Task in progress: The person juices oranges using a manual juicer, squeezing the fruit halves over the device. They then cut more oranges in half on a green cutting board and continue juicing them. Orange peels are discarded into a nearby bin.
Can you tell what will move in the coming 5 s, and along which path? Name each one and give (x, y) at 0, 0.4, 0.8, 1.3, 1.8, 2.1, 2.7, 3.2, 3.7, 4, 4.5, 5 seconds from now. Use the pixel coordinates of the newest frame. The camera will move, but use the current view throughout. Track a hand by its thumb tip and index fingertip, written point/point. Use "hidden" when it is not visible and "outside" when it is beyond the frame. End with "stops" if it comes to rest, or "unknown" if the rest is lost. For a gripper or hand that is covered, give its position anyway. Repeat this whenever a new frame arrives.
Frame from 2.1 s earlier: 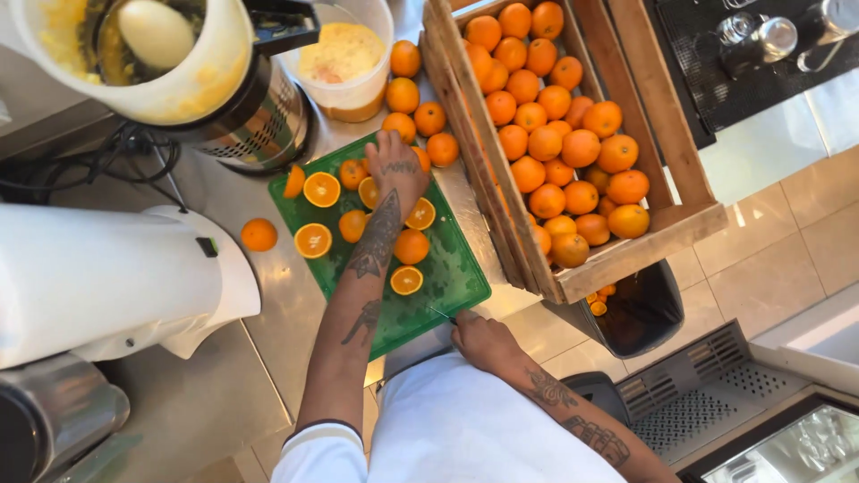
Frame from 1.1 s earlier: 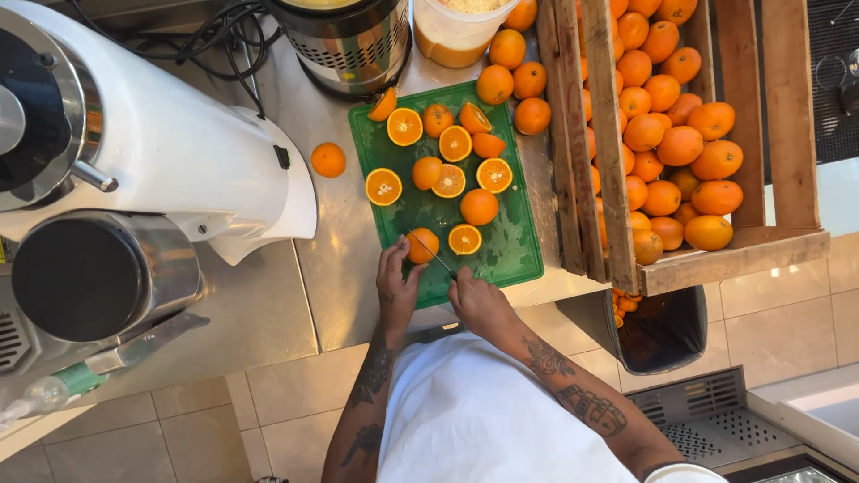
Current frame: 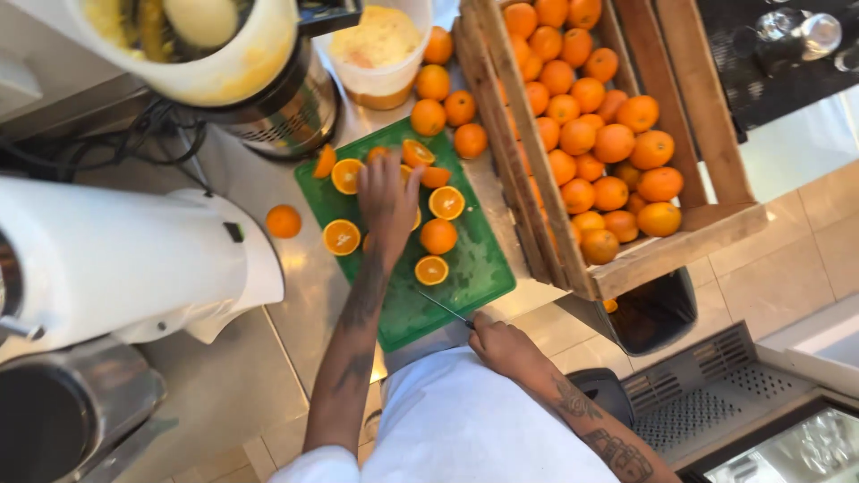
small knife with black handle: (454, 315) (481, 299) (422, 318) (431, 317) (439, 314) hidden hidden hidden (433, 306) (427, 300) (451, 317) (503, 315)
whole orange: (428, 118) (421, 131) (398, 297) (404, 292) (413, 292) (427, 273) hidden hidden hidden hidden hidden hidden
whole orange: (470, 140) (470, 140) (470, 140) (470, 140) (470, 140) (470, 140) (402, 201) (381, 299) (409, 275) (412, 271) (407, 260) (403, 246)
orange half: (431, 270) (431, 270) (431, 270) (431, 270) (431, 270) (431, 270) (431, 270) (440, 248) (443, 256) stops
left hand: (425, 174)/(400, 154) (437, 149)/(410, 119) (401, 316)/(377, 297) (406, 313)/(389, 292) (414, 312)/(397, 292) (441, 237)/(425, 209) (429, 225)/(390, 192) (393, 323)/(360, 299) (415, 300)/(392, 278) (413, 299)/(393, 276) (401, 287)/(379, 263) (471, 107)/(471, 96)
right hand: (469, 333)/(480, 333) (494, 321)/(504, 322) (429, 333)/(445, 332) (431, 332)/(444, 333) (441, 333)/(446, 328) (465, 333)/(473, 330) (446, 334)/(457, 330) (430, 261)/(449, 263) (437, 324)/(456, 328) (429, 316)/(445, 322) (461, 341)/(473, 343) (511, 339)/(521, 350)

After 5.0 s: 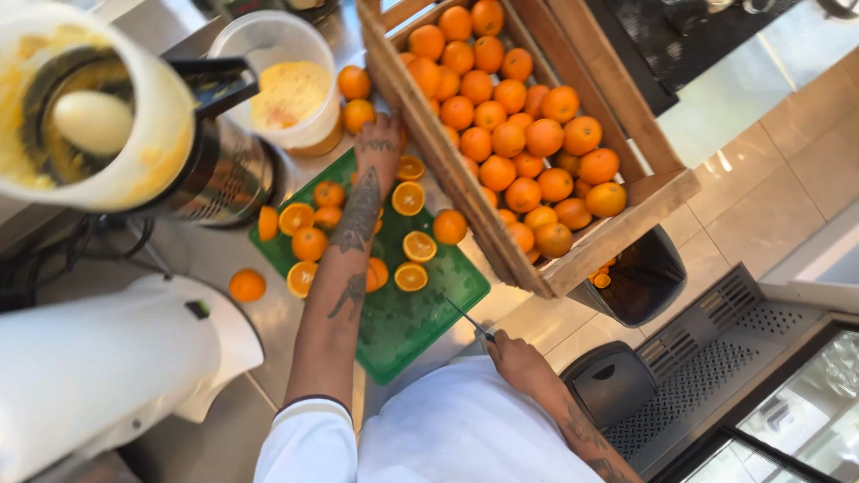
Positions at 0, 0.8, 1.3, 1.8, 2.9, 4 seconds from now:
small knife with black handle: (474, 323) (408, 357) (421, 355) (434, 353) (405, 351) (381, 347)
whole orange: (392, 129) (384, 328) (385, 326) hidden hidden hidden
whole orange: (358, 115) (358, 115) (358, 115) (358, 115) (361, 335) (371, 340)
left hand: (395, 131)/(393, 121) (390, 348)/(360, 332) (384, 349)/(362, 333) (368, 331)/(332, 315) (367, 352)/(334, 334) (369, 364)/(350, 352)
right hand: (486, 346)/(499, 354) (408, 368)/(427, 368) (404, 356)/(410, 357) (445, 364)/(450, 359) (415, 371)/(429, 369) (400, 372)/(403, 360)

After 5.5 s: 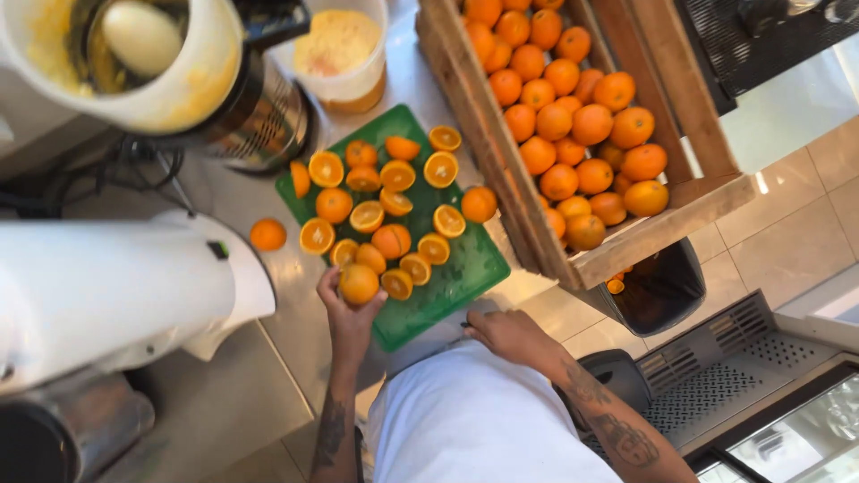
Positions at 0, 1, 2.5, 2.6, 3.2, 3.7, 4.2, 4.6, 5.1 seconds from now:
small knife with black handle: (464, 325) (427, 309) (489, 312) (501, 302) (505, 282) (521, 281) (499, 258) (481, 240) (481, 240)
whole orange: (357, 283) (385, 304) hidden hidden hidden hidden hidden hidden hidden
whole orange: (478, 204) (478, 204) (478, 204) (478, 204) (454, 212) (442, 191) (449, 244) hidden hidden
orange half: hidden hidden hidden hidden hidden hidden hidden (497, 215) outside
left hand: (386, 289)/(341, 264) (387, 320)/(368, 298) (430, 270)/(411, 248) (479, 244)/(454, 213) (466, 226)/(458, 183) (463, 200)/(461, 173) (448, 245)/(449, 210) (428, 215)/(432, 180) (6, 39)/outside
right hand: (470, 330)/(469, 324) (420, 337)/(437, 339) (495, 336)/(508, 340) (507, 328)/(519, 333) (515, 298)/(522, 311) (525, 301)/(531, 296) (447, 276)/(458, 205) (480, 238)/(498, 192) (91, 36)/outside

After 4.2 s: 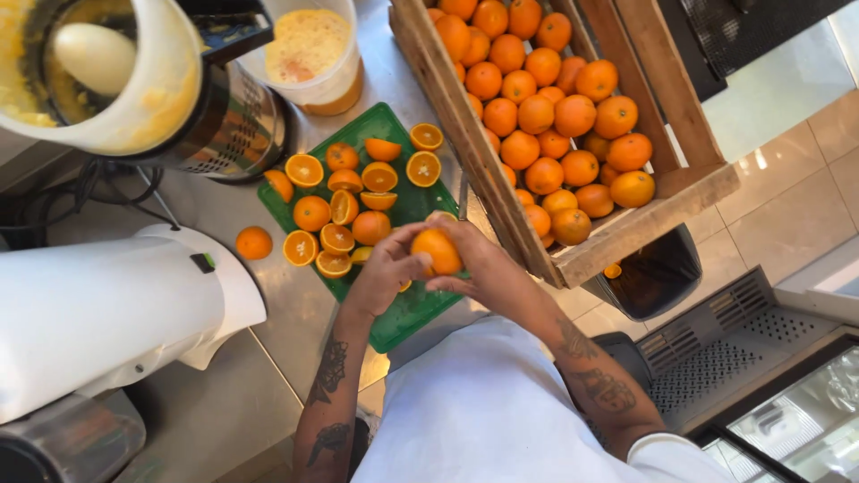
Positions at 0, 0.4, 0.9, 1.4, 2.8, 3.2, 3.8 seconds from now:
small knife with black handle: (491, 258) (472, 240) stops
orange half: hidden (479, 224) outside (42, 57) hidden outside hidden
orange half: (254, 243) (254, 243) (254, 243) (254, 243) hidden (267, 236) (114, 181)
left hand: (431, 256)/(432, 219) (411, 224)/(413, 189) outside outside (138, 229)/(130, 211) (274, 255)/(262, 235) (142, 194)/(35, 145)
right hand: (430, 289)/(438, 217) (462, 249)/(478, 201) (36, 74)/outside (74, 119)/(26, 17) unknown

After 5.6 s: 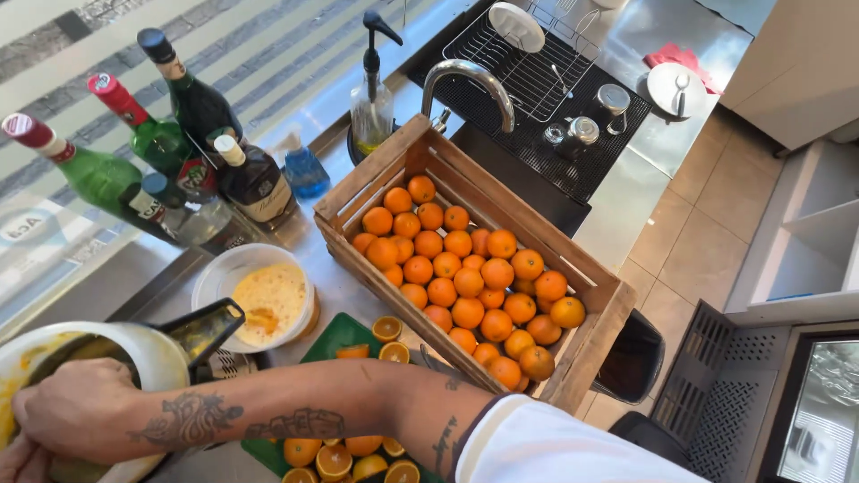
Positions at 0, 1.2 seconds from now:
right hand: (57, 411)/(54, 411) (98, 428)/(100, 410)

